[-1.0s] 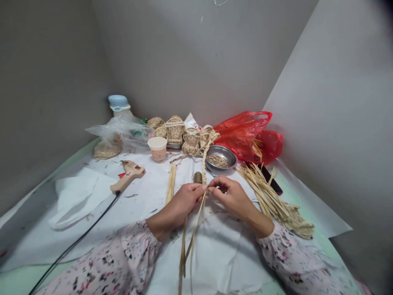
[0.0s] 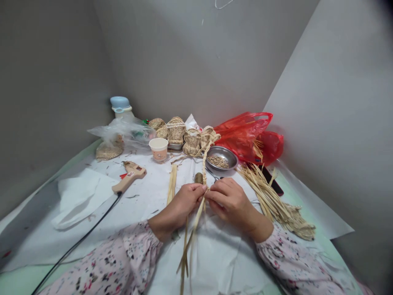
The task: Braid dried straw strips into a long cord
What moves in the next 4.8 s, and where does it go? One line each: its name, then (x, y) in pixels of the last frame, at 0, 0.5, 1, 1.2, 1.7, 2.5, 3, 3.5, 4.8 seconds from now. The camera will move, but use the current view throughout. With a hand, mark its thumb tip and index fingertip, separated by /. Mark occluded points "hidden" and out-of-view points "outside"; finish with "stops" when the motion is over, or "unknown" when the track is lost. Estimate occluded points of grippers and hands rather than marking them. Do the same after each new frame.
braided straw cord: (204, 180) (204, 181) (203, 181) (203, 181) (203, 180) (206, 180) (209, 181) (209, 181) (213, 178)
left hand: (209, 187)/(205, 197) (209, 185)/(203, 197) (209, 185)/(202, 197) (206, 184)/(200, 197) (208, 186)/(202, 196) (209, 192)/(210, 200) (215, 193)/(212, 202) (209, 196)/(209, 203) (211, 207)/(210, 208)
right hand: (212, 199)/(205, 197) (215, 194)/(209, 192) (214, 197)/(205, 192) (215, 198)/(204, 193) (214, 198)/(204, 193) (210, 190)/(205, 192) (214, 194)/(210, 193) (212, 195)/(208, 199) (211, 186)/(212, 192)

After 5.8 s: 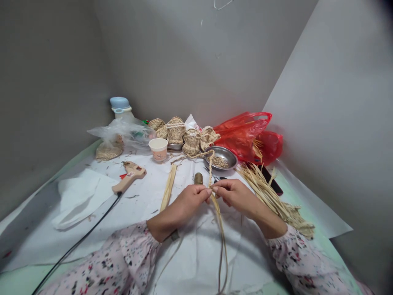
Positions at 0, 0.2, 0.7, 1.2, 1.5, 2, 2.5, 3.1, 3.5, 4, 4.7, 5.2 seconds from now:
braided straw cord: (211, 180) (209, 180) (202, 178) (205, 180) (208, 180) (207, 179) stops
single dried straw strip: hidden hidden hidden hidden hidden hidden (261, 188) (230, 188) (226, 230) (224, 229) (215, 227) (214, 227)
left hand: (211, 191)/(208, 203) (211, 192)/(209, 203) (207, 185)/(199, 196) (209, 184)/(209, 195) (212, 190)/(210, 199) (210, 190)/(203, 198) (210, 191)/(208, 199) (209, 190)/(202, 198) (210, 191)/(207, 200) (209, 189)/(206, 196) stops
right hand: (214, 190)/(212, 196) (214, 190)/(212, 198) (209, 202)/(201, 195) (217, 188)/(215, 191) (213, 189)/(209, 195) (263, 185)/(260, 184) (253, 169)/(253, 173) (228, 193)/(221, 189) (210, 209)/(212, 218) (211, 202)/(217, 219) (218, 184)/(220, 190) (210, 188)/(210, 189)

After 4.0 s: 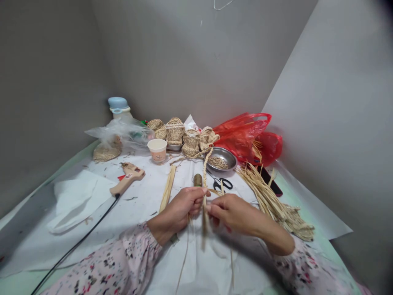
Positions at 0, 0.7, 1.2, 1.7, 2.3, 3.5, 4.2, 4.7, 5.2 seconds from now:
braided straw cord: (204, 180) (205, 181) (205, 180) (204, 181) (202, 180) (210, 181) (210, 181) (213, 179) (215, 179)
single dried straw strip: (225, 232) (216, 230) (214, 229) (216, 228) (216, 230) hidden hidden hidden hidden
left hand: (209, 190)/(207, 198) (210, 190)/(205, 200) (209, 190)/(204, 198) (210, 189)/(208, 199) (207, 191)/(202, 199) (213, 196)/(212, 205) (207, 194)/(209, 204) (206, 193)/(205, 199) (212, 206)/(209, 204)
right hand: (211, 205)/(218, 222) (219, 186)/(221, 192) (211, 190)/(211, 190) (213, 193)/(210, 191) (212, 198)/(201, 189) (213, 193)/(209, 199) (212, 194)/(210, 198) (213, 191)/(211, 195) unknown

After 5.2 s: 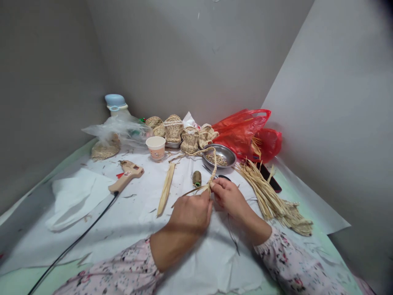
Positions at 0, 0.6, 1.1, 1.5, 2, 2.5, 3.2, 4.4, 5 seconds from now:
braided straw cord: (213, 175) (214, 174) (208, 177) (205, 178) (202, 179) (211, 178) (209, 177) (211, 175) (207, 176)
left hand: (210, 202)/(207, 201) (205, 179)/(209, 181) (211, 188)/(207, 202) (205, 190)/(205, 201) (205, 187)/(203, 196) (209, 189)/(207, 198) (205, 191)/(206, 202) (210, 205)/(208, 206) (209, 187)/(210, 201)

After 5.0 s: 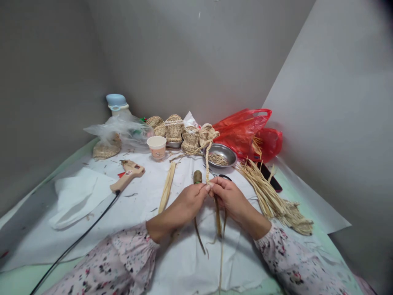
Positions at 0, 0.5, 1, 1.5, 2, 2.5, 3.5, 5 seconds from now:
left hand: (210, 186)/(211, 200) (208, 190)/(206, 202) (207, 188)/(201, 198) (210, 189)/(207, 200) (212, 189)/(212, 202) (208, 192)/(211, 201) (209, 204)/(207, 208) (210, 184)/(208, 194)
right hand: (209, 187)/(210, 191) (212, 189)/(207, 195) (208, 204)/(202, 200) (214, 184)/(214, 192) (210, 183)/(211, 197) (212, 191)/(209, 195) (210, 185)/(209, 189) (210, 187)/(211, 193)

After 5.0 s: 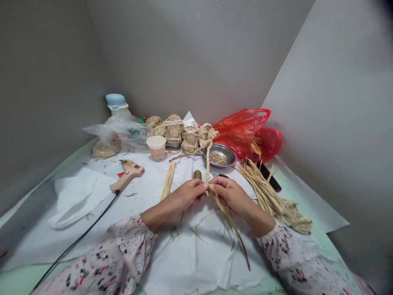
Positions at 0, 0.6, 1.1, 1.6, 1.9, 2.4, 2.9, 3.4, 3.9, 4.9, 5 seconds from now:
left hand: (209, 183)/(207, 193) (212, 188)/(206, 200) (208, 188)/(204, 197) (205, 185)/(198, 196) (207, 184)/(200, 194) (208, 185)/(209, 193) (208, 188)/(210, 199) (207, 189)/(207, 200) (205, 190)/(204, 196) (213, 203)/(211, 208) (212, 199)/(210, 206)
right hand: (209, 187)/(211, 192) (208, 188)/(209, 193) (214, 187)/(212, 192) (210, 204)/(201, 193) (207, 211)/(197, 204) (211, 186)/(209, 189) (208, 193)/(209, 202) (210, 191)/(210, 198) (211, 190)/(210, 196) (210, 183)/(211, 189) (211, 182)/(213, 188)

